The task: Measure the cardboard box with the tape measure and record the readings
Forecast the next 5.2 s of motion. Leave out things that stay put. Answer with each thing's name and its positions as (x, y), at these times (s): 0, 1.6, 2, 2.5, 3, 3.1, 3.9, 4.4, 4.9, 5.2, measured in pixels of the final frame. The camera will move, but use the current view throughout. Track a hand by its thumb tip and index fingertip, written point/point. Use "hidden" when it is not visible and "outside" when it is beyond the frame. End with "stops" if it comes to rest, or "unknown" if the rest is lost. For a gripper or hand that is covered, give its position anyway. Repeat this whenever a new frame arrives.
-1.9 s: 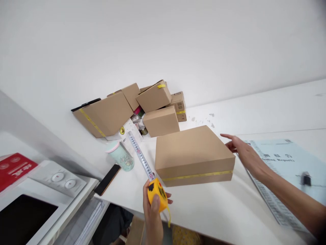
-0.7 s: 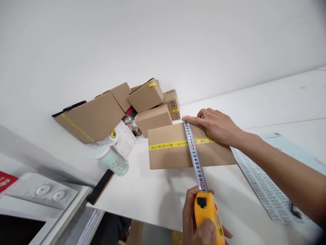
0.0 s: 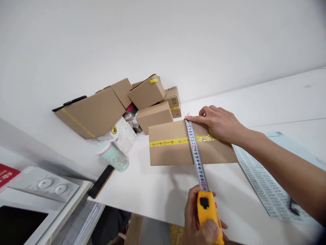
cardboard box with yellow tape: (190, 143) (185, 153) stops
yellow tape measure: (209, 214) outside (220, 209) (218, 196) (215, 193) stops
black and clear pen: (292, 206) (292, 206) (292, 206) outside outside outside outside outside outside outside
left hand: (214, 223)/(206, 191) outside/(229, 209) (219, 213)/(211, 181) (219, 197)/(214, 175) outside outside outside/(321, 233) outside/(320, 232) outside/(322, 234) outside/(322, 233)
right hand: (203, 119)/(186, 119) (302, 238)/outside (282, 173)/(281, 166) outside (319, 201)/(312, 202) (319, 201)/(321, 213) (313, 207)/outside (313, 207)/outside (312, 208)/outside (317, 208)/outside

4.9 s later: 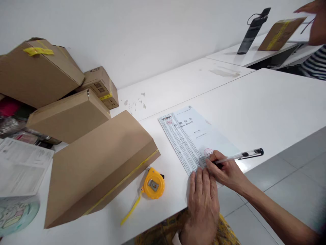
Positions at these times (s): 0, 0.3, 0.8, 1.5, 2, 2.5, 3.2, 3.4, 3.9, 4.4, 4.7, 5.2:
black and clear pen: (237, 157) (242, 157) (239, 158) (240, 156) (240, 156) (240, 156) (241, 156) (240, 155) (239, 155) (241, 155) (256, 162) (212, 155)
left hand: (208, 187)/(210, 173) (209, 187)/(210, 173) (210, 188)/(210, 172) (210, 188)/(210, 173) (209, 189)/(210, 173) (210, 189)/(210, 173) (209, 188)/(210, 173) (209, 188)/(210, 172) (209, 189)/(210, 173) (209, 190)/(210, 174) (211, 191)/(212, 175) (159, 188)/(148, 176)
right hand: (205, 160)/(214, 167) (207, 158)/(215, 166) (206, 159)/(214, 166) (206, 159)/(215, 166) (206, 158)/(216, 165) (206, 158)/(216, 165) (207, 157)/(218, 165) (206, 158)/(217, 166) (207, 157)/(217, 165) (208, 157)/(217, 164) (215, 149)/(216, 153) (227, 136)/(215, 124)

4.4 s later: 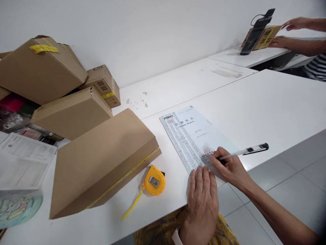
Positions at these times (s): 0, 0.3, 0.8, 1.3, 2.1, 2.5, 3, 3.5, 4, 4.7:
yellow tape measure: (154, 181) (154, 181) (154, 181) (163, 206) outside (15, 204) (20, 202) (17, 198) outside (155, 191)
black and clear pen: (241, 152) (256, 158) (213, 152) (213, 152) (213, 152) (213, 152) hidden hidden hidden hidden
left hand: (209, 188)/(210, 172) (211, 189)/(212, 173) (159, 185)/(149, 173) (162, 228)/(150, 182) outside/(2, 204) outside/(16, 199) outside/(21, 199) outside/(25, 192) outside/(48, 222) (128, 229)/(145, 189)
right hand: (208, 155)/(217, 163) (215, 148)/(217, 151) (228, 135)/(216, 124) (179, 173)/(170, 194) (134, 112)/(143, 122) (125, 121)/(137, 130) (125, 122)/(136, 131) (124, 122)/(136, 131) (114, 107)/(129, 118) (94, 124)/(108, 123)

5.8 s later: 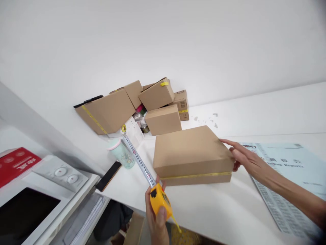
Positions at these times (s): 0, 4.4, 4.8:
yellow tape measure: (160, 201) outside outside

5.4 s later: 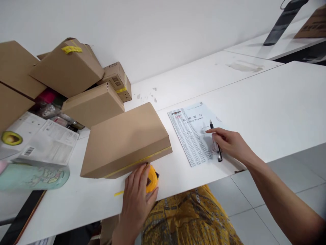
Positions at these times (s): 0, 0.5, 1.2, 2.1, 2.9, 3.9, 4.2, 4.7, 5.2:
black and clear pen: (216, 142) (250, 164) (250, 151) (247, 152) (250, 152) stops
left hand: (153, 185)/(152, 169) (228, 199)/(217, 169) (212, 176)/(215, 166) stops
right hand: (214, 135)/(207, 135) (235, 143)/(222, 147) (212, 150)/(217, 158) (210, 153)/(219, 160) (212, 151)/(221, 160) stops

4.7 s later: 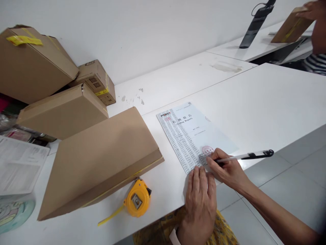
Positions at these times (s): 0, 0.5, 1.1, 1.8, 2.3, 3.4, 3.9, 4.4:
black and clear pen: (243, 157) (243, 156) (245, 157) (246, 157) (246, 156) (246, 156) (259, 162) (203, 139)
left hand: (206, 185)/(209, 173) (207, 185)/(209, 173) (207, 185)/(209, 173) (207, 186)/(209, 173) (206, 185)/(209, 173) (207, 185)/(209, 173) (207, 186)/(209, 172) (209, 198)/(213, 183)
right hand: (207, 157)/(215, 166) (207, 156)/(215, 165) (207, 156)/(216, 165) (207, 156)/(217, 165) (207, 156)/(217, 164) (208, 156)/(217, 165) (217, 143)/(217, 146) (222, 130)/(210, 121)

